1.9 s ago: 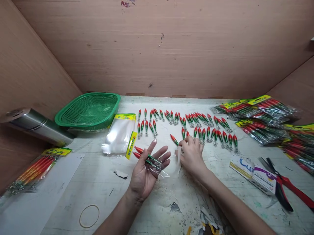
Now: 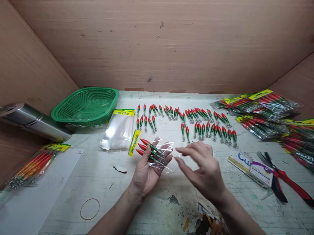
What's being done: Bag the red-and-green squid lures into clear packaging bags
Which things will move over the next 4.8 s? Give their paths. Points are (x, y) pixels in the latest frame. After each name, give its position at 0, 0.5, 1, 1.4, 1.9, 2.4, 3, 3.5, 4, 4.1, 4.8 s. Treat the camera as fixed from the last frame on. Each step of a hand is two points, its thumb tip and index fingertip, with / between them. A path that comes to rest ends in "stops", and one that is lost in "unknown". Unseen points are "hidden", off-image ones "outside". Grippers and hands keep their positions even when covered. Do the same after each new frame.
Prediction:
red-and-green squid lure: (187, 133) (188, 134) (210, 149) (210, 151) (201, 155) (163, 146) (161, 148) (152, 143) stops
red-and-green squid lure: (183, 131) (183, 131) (183, 131) (183, 131) (183, 131) (183, 131) (183, 131) (183, 131) (181, 130) (183, 132) (190, 137)
right hand: (182, 153)/(179, 149) (188, 143)/(191, 145) (220, 155)/(224, 157) (226, 160)/(227, 158) (225, 162)/(228, 152) (183, 161)/(180, 154) (181, 159)/(182, 154) (189, 149)/(189, 144) (184, 135)/(183, 137) (187, 137)/(187, 140) (196, 142)/(198, 146)

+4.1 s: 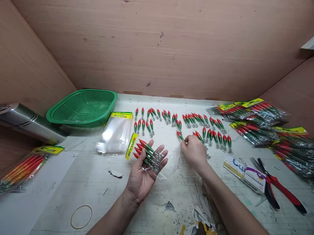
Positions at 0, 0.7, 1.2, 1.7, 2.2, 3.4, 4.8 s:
clear packaging bag with yellow header: (150, 157) (149, 158) (152, 159) (151, 159) (154, 159) (173, 170) (171, 168)
red-and-green squid lure: (146, 151) (146, 151) (149, 153) (148, 154) (153, 151) (175, 165) (174, 166)
red-and-green squid lure: (148, 148) (147, 147) (151, 149) (151, 150) (156, 149) (179, 164) (178, 166)
red-and-green squid lure: (181, 136) (187, 142) (173, 156) (161, 151) (161, 151) (172, 165) (171, 167)
left hand: (145, 150)/(150, 142) (146, 148)/(150, 142) (149, 151)/(154, 144) (148, 150)/(156, 146) (150, 152)/(158, 147) (173, 171)/(165, 160) (159, 197)/(164, 178)
right hand: (184, 142)/(184, 145) (193, 147)/(195, 151) (183, 163)/(181, 166) (177, 166)/(177, 162) (178, 164)/(174, 165) (189, 184)/(187, 186) (216, 180)/(210, 177)

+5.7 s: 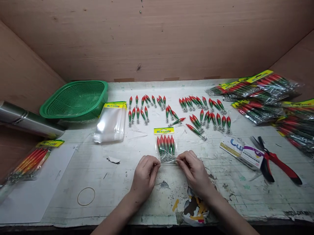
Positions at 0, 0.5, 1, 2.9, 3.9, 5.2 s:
clear packaging bag with yellow header: (166, 146) (167, 148) (167, 147) outside hidden hidden
clear packaging bag with yellow header: (111, 122) (111, 122) (111, 122) (114, 121) (137, 119) (155, 147)
red-and-green squid lure: (195, 131) (195, 131) (195, 131) (195, 131) (191, 128) (176, 144)
left hand: (157, 165)/(161, 169) (156, 171)/(160, 174) (157, 157)/(158, 163) (115, 124)/(104, 126) (133, 130)/(132, 128) (159, 138)/(166, 140)
right hand: (180, 160)/(179, 165) (182, 173)/(176, 175) (180, 156)/(179, 162) (291, 108)/(289, 107) (190, 126)/(192, 131) (179, 146)/(175, 145)

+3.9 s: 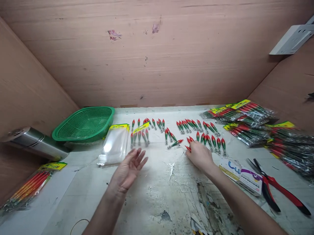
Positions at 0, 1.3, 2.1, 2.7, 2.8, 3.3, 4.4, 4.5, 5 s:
clear packaging bag with yellow header: (139, 142) (155, 169) (154, 164) (150, 163) (150, 163) (153, 162) (154, 166) stops
red-and-green squid lure: (189, 149) (174, 167) (162, 169) (164, 168) (164, 167) (161, 165) (149, 170) (150, 170) (152, 170)
left hand: (135, 153)/(134, 151) (159, 161)/(165, 162) (165, 166)/(167, 164) (151, 157)/(158, 155) (151, 158)/(159, 155) (154, 161)/(164, 157) (156, 162)/(164, 156) (157, 162)/(165, 157) (158, 163)/(166, 158)
right hand: (187, 148)/(190, 152) (177, 169)/(173, 168) (182, 174)/(177, 172) (183, 176)/(179, 172) (183, 176)/(179, 172) (179, 177)/(173, 172) (199, 153)/(201, 155) (199, 152)/(199, 153) (198, 155)/(196, 155)

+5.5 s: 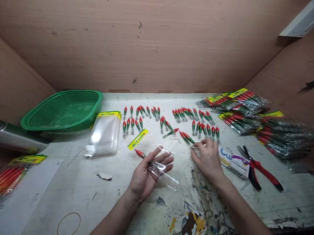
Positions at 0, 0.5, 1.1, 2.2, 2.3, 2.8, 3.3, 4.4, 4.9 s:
clear packaging bag with yellow header: (153, 159) (153, 159) (153, 159) (160, 165) (159, 165) (157, 161) (160, 160) (161, 160) (160, 163)
red-and-green squid lure: (147, 160) (147, 160) (147, 159) (159, 155) (158, 154) (157, 156) (158, 157) (169, 159) (160, 157)
red-and-green squid lure: (186, 139) (194, 144) (176, 165) (170, 178) (169, 176) (165, 171) (159, 166) (166, 162) (159, 164)
left hand: (154, 152)/(162, 148) (153, 152)/(162, 148) (153, 151)/(162, 147) (158, 156)/(167, 153) (157, 155)/(166, 152) (161, 158)/(169, 153) (158, 157)/(168, 152) (159, 157)/(172, 155) (161, 159)/(166, 152)
right hand: (194, 149)/(194, 148) (198, 149)/(204, 148) (191, 178)/(187, 168) (198, 175)/(199, 173) (190, 191)/(191, 183) (184, 179)/(179, 172) (184, 176)/(177, 166) (189, 176)/(184, 173) (185, 176)/(178, 171)

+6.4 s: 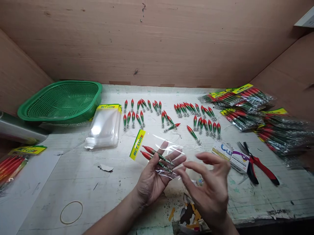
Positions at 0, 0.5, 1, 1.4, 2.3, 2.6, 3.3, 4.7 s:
red-and-green squid lure: (193, 134) (193, 134) (192, 134) (202, 138) (161, 149) (162, 151) (157, 151) (157, 152)
red-and-green squid lure: (195, 121) (195, 121) (195, 121) (195, 121) (195, 121) (195, 121) (195, 121) (170, 150)
left hand: (158, 151)/(167, 141) (156, 152)/(161, 145) (152, 147)/(157, 141) (153, 147)/(157, 140) (157, 149)/(161, 142) (159, 150)/(164, 144) (158, 149)/(159, 144) (156, 150)/(157, 145)
right hand: (185, 168)/(186, 165) (190, 165)/(180, 161) (195, 142)/(200, 142) (214, 149)/(211, 148) (184, 165)/(182, 161) (183, 163)/(180, 160) (193, 123)/(194, 124) (181, 157)/(183, 150)

